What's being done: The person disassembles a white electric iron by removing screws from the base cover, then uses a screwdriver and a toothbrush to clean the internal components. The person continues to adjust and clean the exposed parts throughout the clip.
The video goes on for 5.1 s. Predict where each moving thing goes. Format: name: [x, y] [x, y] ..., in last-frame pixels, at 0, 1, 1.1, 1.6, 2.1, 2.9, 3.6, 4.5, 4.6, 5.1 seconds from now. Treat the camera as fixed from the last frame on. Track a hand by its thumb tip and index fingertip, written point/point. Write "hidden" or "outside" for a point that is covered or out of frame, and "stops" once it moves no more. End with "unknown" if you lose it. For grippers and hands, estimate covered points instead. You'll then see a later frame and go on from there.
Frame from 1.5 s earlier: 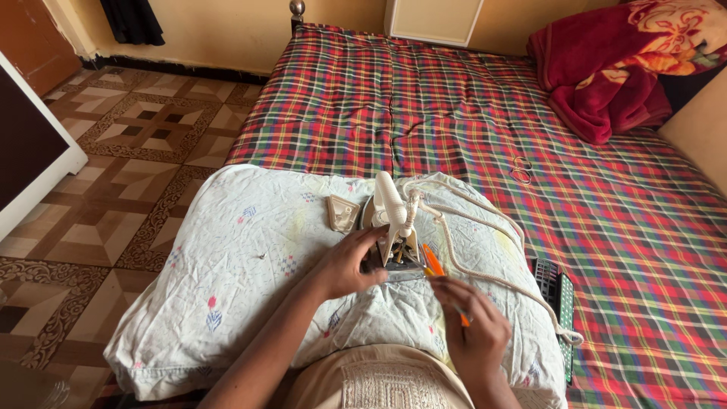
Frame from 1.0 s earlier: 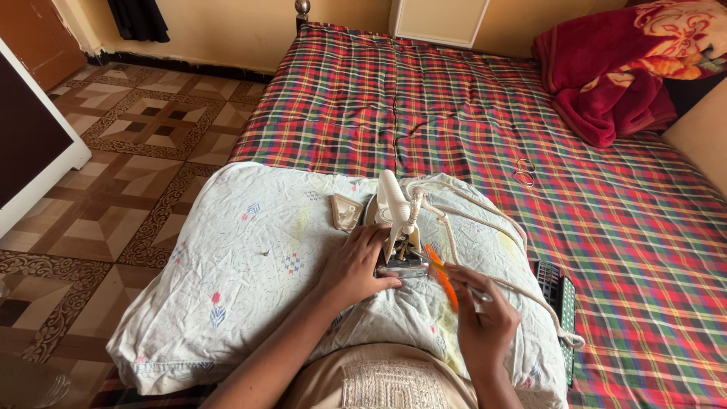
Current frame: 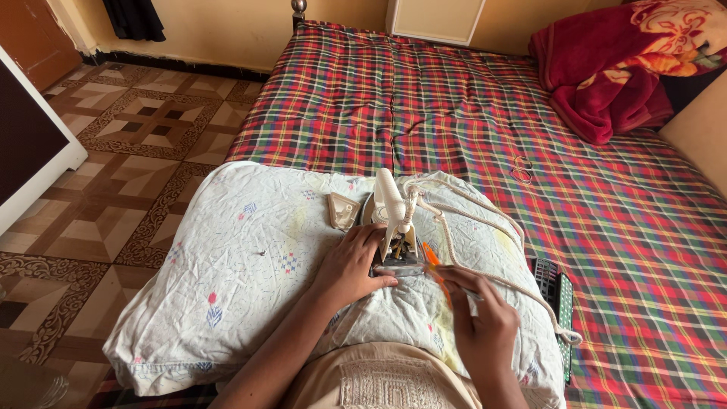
yellow-handled screwdriver: [442, 279] [449, 279] [444, 281] [440, 290] [439, 290] [438, 292] [436, 292] [454, 300] [469, 266] [441, 266]
left hand: [397, 284]/[383, 232] [394, 284]/[381, 229] [394, 284]/[382, 225] [392, 285]/[387, 212] stops
right hand: [452, 285]/[446, 272] [459, 283]/[454, 279] [445, 284]/[439, 276] [439, 291]/[431, 277] [436, 294]/[429, 279] [433, 293]/[427, 279] [431, 293]/[426, 279] [455, 281]/[437, 253] [458, 272]/[446, 243] [426, 257]/[417, 257]

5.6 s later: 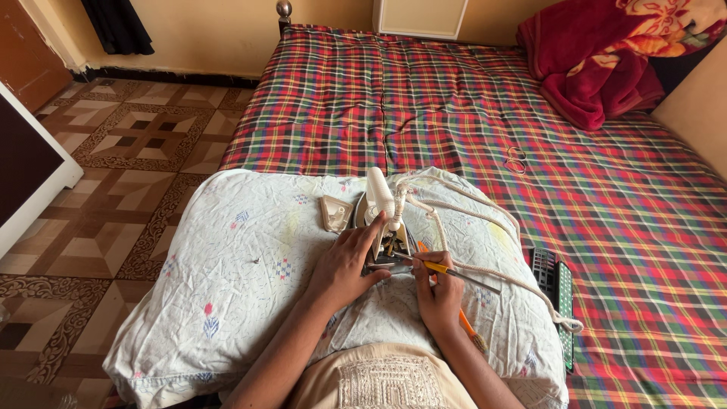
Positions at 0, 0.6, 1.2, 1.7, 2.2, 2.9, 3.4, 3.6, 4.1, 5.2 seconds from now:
yellow-handled screwdriver: [440, 268] [427, 280] [424, 281] [425, 281] [418, 289] [409, 296] [446, 292] [439, 290] [424, 258] [400, 240]
left hand: [392, 278]/[380, 212] [390, 276]/[379, 211] [388, 275]/[378, 211] [389, 275]/[379, 211] [389, 276]/[378, 211] [381, 277]/[379, 214] [393, 277]/[396, 234] [387, 283]/[387, 226] [377, 275]/[368, 213] [394, 254]/[391, 226]
right hand: [419, 260]/[421, 258] [406, 269]/[414, 263] [405, 271]/[411, 257] [406, 270]/[412, 261] [399, 275]/[403, 266] [399, 278]/[392, 267] [418, 272]/[413, 265] [418, 272]/[413, 262] [401, 253]/[403, 245] [386, 245]/[393, 238]

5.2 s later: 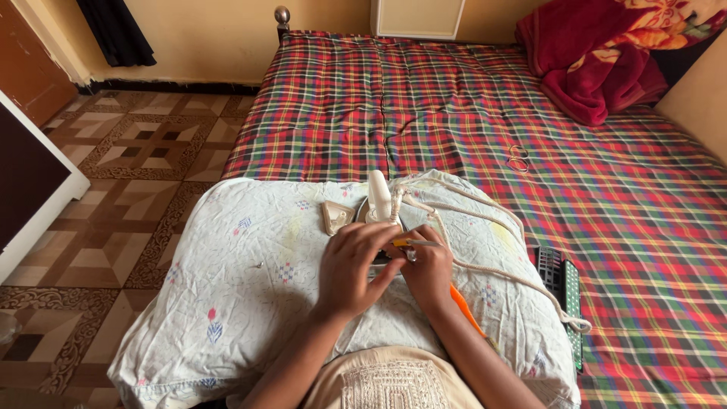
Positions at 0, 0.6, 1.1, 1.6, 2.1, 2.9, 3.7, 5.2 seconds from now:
yellow-handled screwdriver: [403, 242] [407, 254] [404, 255] [402, 256] [405, 251] [412, 243] [405, 254] [402, 258]
left hand: [397, 257]/[393, 228] [407, 255]/[403, 241] [388, 247]/[369, 209] [396, 266]/[396, 236] [376, 257]/[372, 215] [381, 259]/[372, 214] stops

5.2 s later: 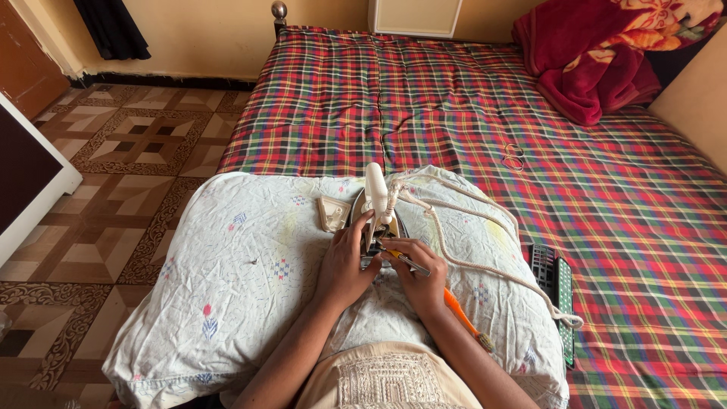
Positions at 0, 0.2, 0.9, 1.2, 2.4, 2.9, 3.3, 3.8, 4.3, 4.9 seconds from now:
yellow-handled screwdriver: [398, 254] [399, 255] [396, 253] [410, 239] [419, 263] [411, 251] [412, 255] stops
right hand: [388, 255]/[387, 242] [387, 256]/[389, 243] [389, 251]/[383, 243] [416, 253]/[420, 227] [404, 259]/[407, 254] [400, 244]/[398, 238] [400, 248]/[399, 244] stops

